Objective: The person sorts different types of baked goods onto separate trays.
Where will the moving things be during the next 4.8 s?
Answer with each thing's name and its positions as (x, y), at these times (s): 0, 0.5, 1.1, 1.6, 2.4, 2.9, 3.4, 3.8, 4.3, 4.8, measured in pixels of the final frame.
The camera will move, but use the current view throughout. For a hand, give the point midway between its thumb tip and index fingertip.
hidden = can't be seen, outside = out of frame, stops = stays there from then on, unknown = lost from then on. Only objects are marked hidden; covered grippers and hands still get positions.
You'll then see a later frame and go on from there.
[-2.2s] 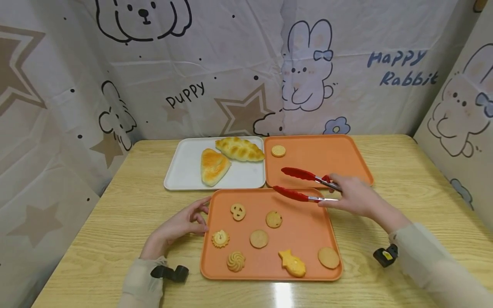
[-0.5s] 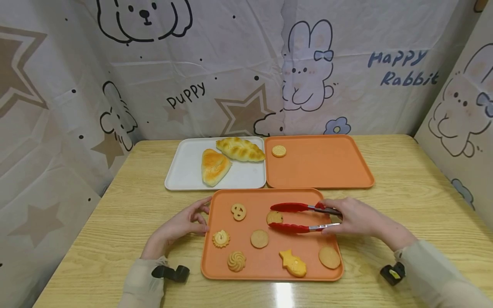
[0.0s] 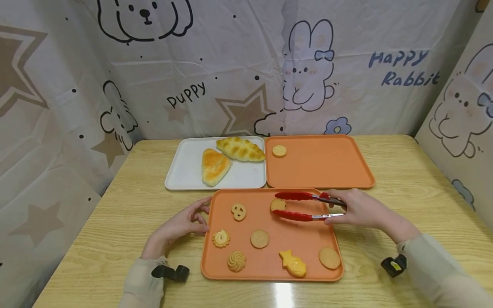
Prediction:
red-tipped metal tongs: (315, 207) (318, 189) (316, 177) (310, 173) (311, 172) (304, 183) (292, 199) (280, 213) (273, 210) (274, 205)
chocolate chip cookie: (278, 205) (284, 185) (284, 168) stops
pretzel-shaped cookie: (239, 211) (239, 211) (239, 211) (239, 211) (239, 211) (239, 211) (239, 211) (239, 211) (239, 210) (239, 201)
right hand: (320, 209) (324, 195) (319, 181) (313, 177) (314, 178) (308, 190) (297, 203) (285, 211) (278, 211) (282, 208)

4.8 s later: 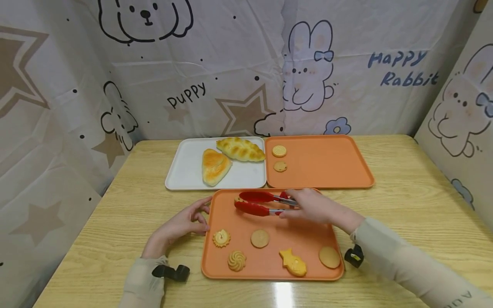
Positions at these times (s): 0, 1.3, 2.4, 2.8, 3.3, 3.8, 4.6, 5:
red-tipped metal tongs: (274, 204) (295, 193) (293, 196) (297, 193) (312, 181) (324, 171) (328, 159) (328, 156)
pretzel-shaped cookie: (240, 201) (255, 191) (258, 191) (263, 186) (279, 172) (294, 163) (302, 149) (304, 147)
right hand: (282, 208) (302, 199) (296, 197) (303, 198) (319, 188) (331, 179) (333, 167) (333, 163)

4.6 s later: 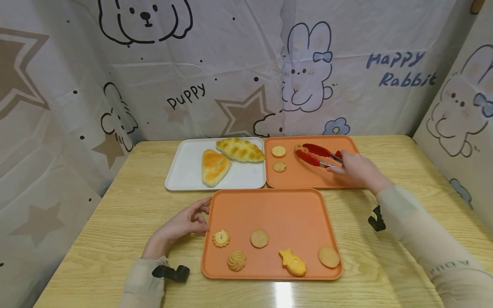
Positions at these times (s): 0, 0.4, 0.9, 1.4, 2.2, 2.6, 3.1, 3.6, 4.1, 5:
red-tipped metal tongs: (327, 159) (327, 156) (324, 158) (329, 159) (326, 179) (320, 190) (315, 212) (303, 235) (299, 234) (309, 214)
small plain round brown cookie: (260, 238) (260, 238) (260, 238) (260, 238) (260, 238) (260, 238) (260, 238) (260, 238) (260, 238) (270, 213)
right hand: (332, 167) (332, 163) (329, 163) (333, 164) (332, 184) (327, 194) (320, 214) (309, 232) (305, 233) (316, 216)

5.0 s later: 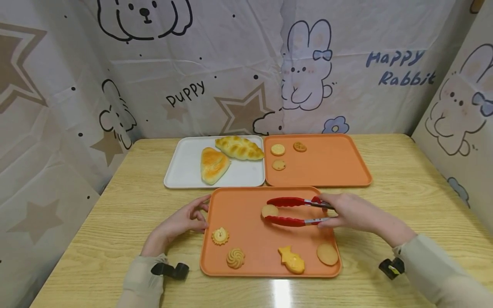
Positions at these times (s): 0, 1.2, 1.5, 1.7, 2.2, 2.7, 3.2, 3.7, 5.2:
red-tipped metal tongs: (308, 212) (328, 175) (329, 171) (329, 169) (330, 169) (335, 171) (335, 183) (335, 201) (339, 263)
small plain round brown cookie: (270, 211) (296, 167) (299, 161) stops
right hand: (316, 214) (334, 181) (334, 176) (335, 176) (334, 173) (340, 177) (341, 190) (340, 206) (345, 263)

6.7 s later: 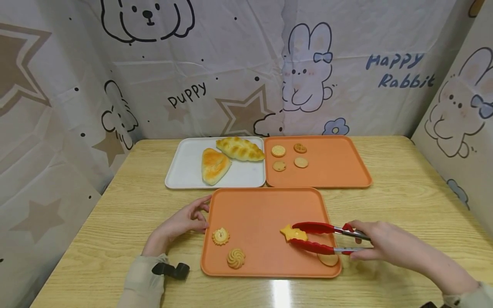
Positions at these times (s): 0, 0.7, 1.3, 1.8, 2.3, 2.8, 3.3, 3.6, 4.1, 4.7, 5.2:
red-tipped metal tongs: (338, 240) (335, 210) (335, 190) (336, 183) (336, 181) (337, 179) (313, 191) (298, 196) (273, 214) (257, 227) (258, 226)
yellow fish-shaped cookie: (294, 234) (294, 202) (299, 181) (302, 173) stops
right hand: (344, 241) (341, 215) (341, 195) (342, 189) (342, 186) (342, 185) (319, 195) (304, 198) (280, 214) (263, 224) (263, 224)

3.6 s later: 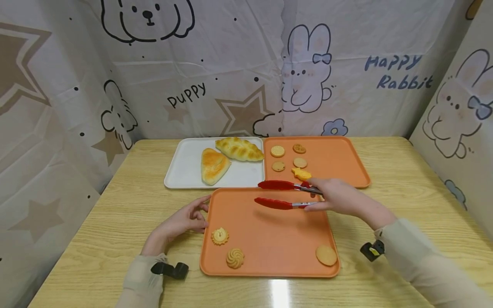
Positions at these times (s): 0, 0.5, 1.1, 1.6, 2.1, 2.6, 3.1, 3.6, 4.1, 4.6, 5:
red-tipped metal tongs: (297, 196) (272, 214) (256, 227) (257, 225) (264, 220) (282, 209) (297, 201) (314, 191) (327, 181) (339, 172) (341, 168)
scalloped flower-shaped cookie: (220, 236) (220, 236) (220, 236) (220, 235) (228, 226) (246, 211) (260, 201) (279, 188) (293, 175) (307, 162) (312, 157)
right hand: (303, 198) (279, 214) (262, 223) (262, 223) (271, 219) (290, 212) (302, 203) (320, 193) (334, 187) (345, 177) (346, 172)

